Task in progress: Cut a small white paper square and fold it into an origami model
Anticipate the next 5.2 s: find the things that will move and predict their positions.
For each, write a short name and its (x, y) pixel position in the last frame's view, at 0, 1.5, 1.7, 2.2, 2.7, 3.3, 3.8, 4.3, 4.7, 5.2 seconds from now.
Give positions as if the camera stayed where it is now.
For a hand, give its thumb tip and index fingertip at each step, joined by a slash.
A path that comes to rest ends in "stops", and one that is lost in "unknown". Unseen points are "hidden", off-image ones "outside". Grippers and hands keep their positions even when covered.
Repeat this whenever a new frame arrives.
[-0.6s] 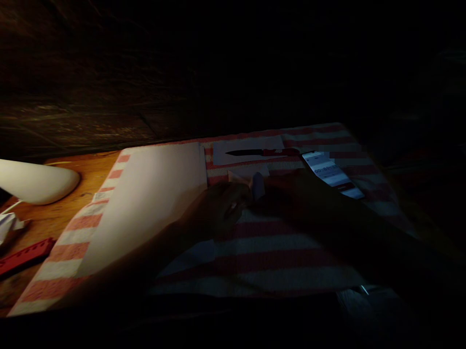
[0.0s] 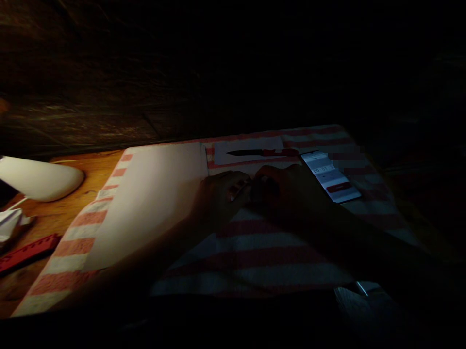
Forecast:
left hand: (248, 189)/(251, 183) (242, 200)/(250, 195) (243, 198)/(248, 191) (245, 200)/(250, 191) (246, 200)/(251, 194) (245, 203)/(255, 197) (243, 203)/(248, 191) (241, 198)/(254, 182) (241, 197)/(260, 182) (250, 196)/(253, 196)
right hand: (261, 189)/(257, 181) (255, 194)/(257, 188) (255, 198)/(255, 188) (262, 200)/(254, 186) (255, 200)/(255, 188) (257, 197)/(257, 192) (256, 199)/(255, 189) (256, 194)/(251, 181) (255, 201)/(254, 183) (253, 197)/(254, 184)

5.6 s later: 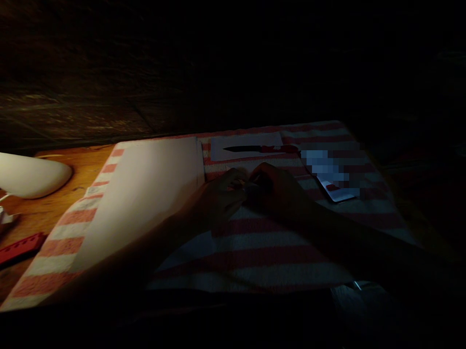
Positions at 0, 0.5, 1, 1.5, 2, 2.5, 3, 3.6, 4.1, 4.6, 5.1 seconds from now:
small white folded origami paper: (248, 185) (247, 185) (245, 182) (246, 181) (246, 185) (245, 188) (248, 194) (251, 194) (265, 196) (254, 198) (253, 195)
left hand: (244, 197)/(250, 199) (239, 204)/(252, 204) (241, 204)/(249, 202) (238, 204)/(253, 198) (238, 201)/(247, 195) (239, 201)/(245, 168) (230, 203)/(243, 196) (230, 198)/(242, 193) (246, 213)/(257, 196) (232, 208)/(247, 207) (239, 198)/(246, 196)
right hand: (248, 194)/(249, 183) (251, 196)/(251, 182) (249, 194)/(255, 186) (250, 193)/(255, 185) (255, 193)/(250, 183) (254, 197)/(250, 179) (251, 210)/(240, 191) (258, 198)/(259, 184) (261, 194)/(266, 182) (263, 193)/(257, 194) (269, 202)/(258, 197)

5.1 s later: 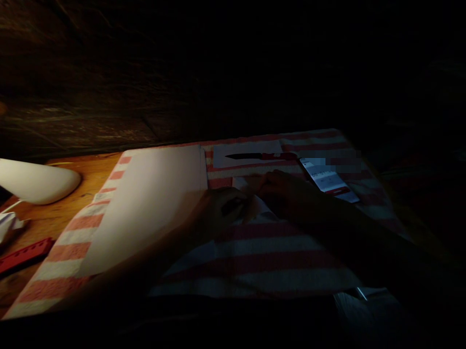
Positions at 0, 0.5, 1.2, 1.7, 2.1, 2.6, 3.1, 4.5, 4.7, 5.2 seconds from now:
left hand: (241, 204)/(248, 202) (238, 208)/(248, 203) (244, 218)/(254, 198) (245, 207)/(251, 204) (242, 210)/(244, 213) (244, 210)/(245, 211) (242, 216)/(246, 209) (241, 218)/(249, 217) stops
right hand: (270, 207)/(260, 203) (271, 207)/(258, 198) (261, 208)/(259, 201) (257, 212)/(256, 201) (258, 212)/(248, 194) (260, 211)/(254, 198) (261, 212)/(259, 205) (264, 216)/(260, 215) (262, 217)/(261, 216) (265, 219)/(266, 212)

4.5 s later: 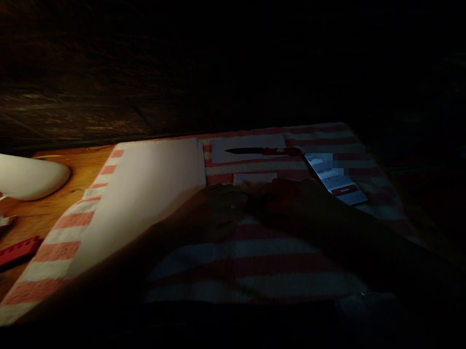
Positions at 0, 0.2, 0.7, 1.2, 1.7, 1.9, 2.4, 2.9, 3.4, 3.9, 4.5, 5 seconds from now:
small white folded origami paper: (253, 190) (254, 189) (254, 191) (254, 190) (255, 190) (255, 189) (257, 190) (251, 192) (259, 176) (262, 178) (266, 177) (265, 172)
left hand: (242, 217)/(250, 216) (240, 217)/(248, 216) (241, 218)/(251, 214) (240, 216)/(246, 214) (239, 216)/(248, 215) (239, 217)/(249, 212) (241, 217)/(248, 213) (235, 220)/(260, 219) (241, 205)/(235, 182) (248, 208)/(242, 217) (244, 202)/(242, 219) (241, 195)/(239, 212)
right hand: (266, 216)/(262, 213) (264, 217)/(262, 215) (267, 218)/(268, 211) (270, 217)/(266, 210) (272, 218)/(266, 213) (271, 220)/(268, 218) (280, 232)/(290, 236) (264, 199)/(279, 185) (261, 202)/(263, 169) (252, 203)/(251, 180) (259, 190)/(264, 170) (259, 193)/(260, 185)

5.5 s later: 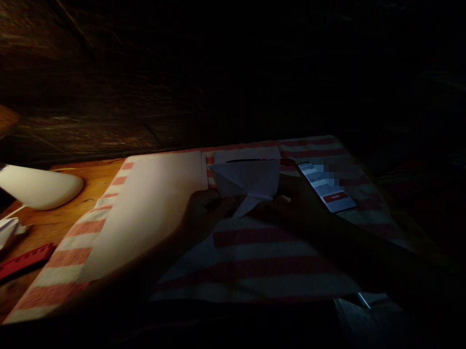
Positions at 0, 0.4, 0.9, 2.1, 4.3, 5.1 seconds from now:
small white folded origami paper: (247, 184) (240, 178) (251, 190) (267, 231) (258, 229) (246, 190)
left hand: (237, 200)/(235, 209) (240, 206)/(235, 193) (239, 201)/(236, 179) (245, 211)/(239, 210) (229, 214)/(242, 214) (243, 204)/(238, 185)
right hand: (258, 204)/(257, 199) (261, 206)/(259, 186) (265, 215)/(260, 201) (258, 211)/(256, 209) unknown

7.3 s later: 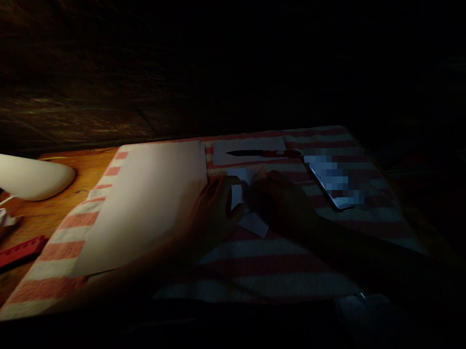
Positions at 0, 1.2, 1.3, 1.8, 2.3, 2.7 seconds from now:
left hand: (240, 204)/(241, 185) (240, 204)/(241, 184) (240, 204)/(241, 185) (240, 203)/(244, 195) (241, 204)/(249, 195) (240, 204)/(250, 194)
right hand: (255, 197)/(254, 191) (257, 197)/(260, 182) (256, 198)/(260, 183) (256, 198)/(254, 191) (260, 194)/(265, 186) (260, 194)/(267, 189)

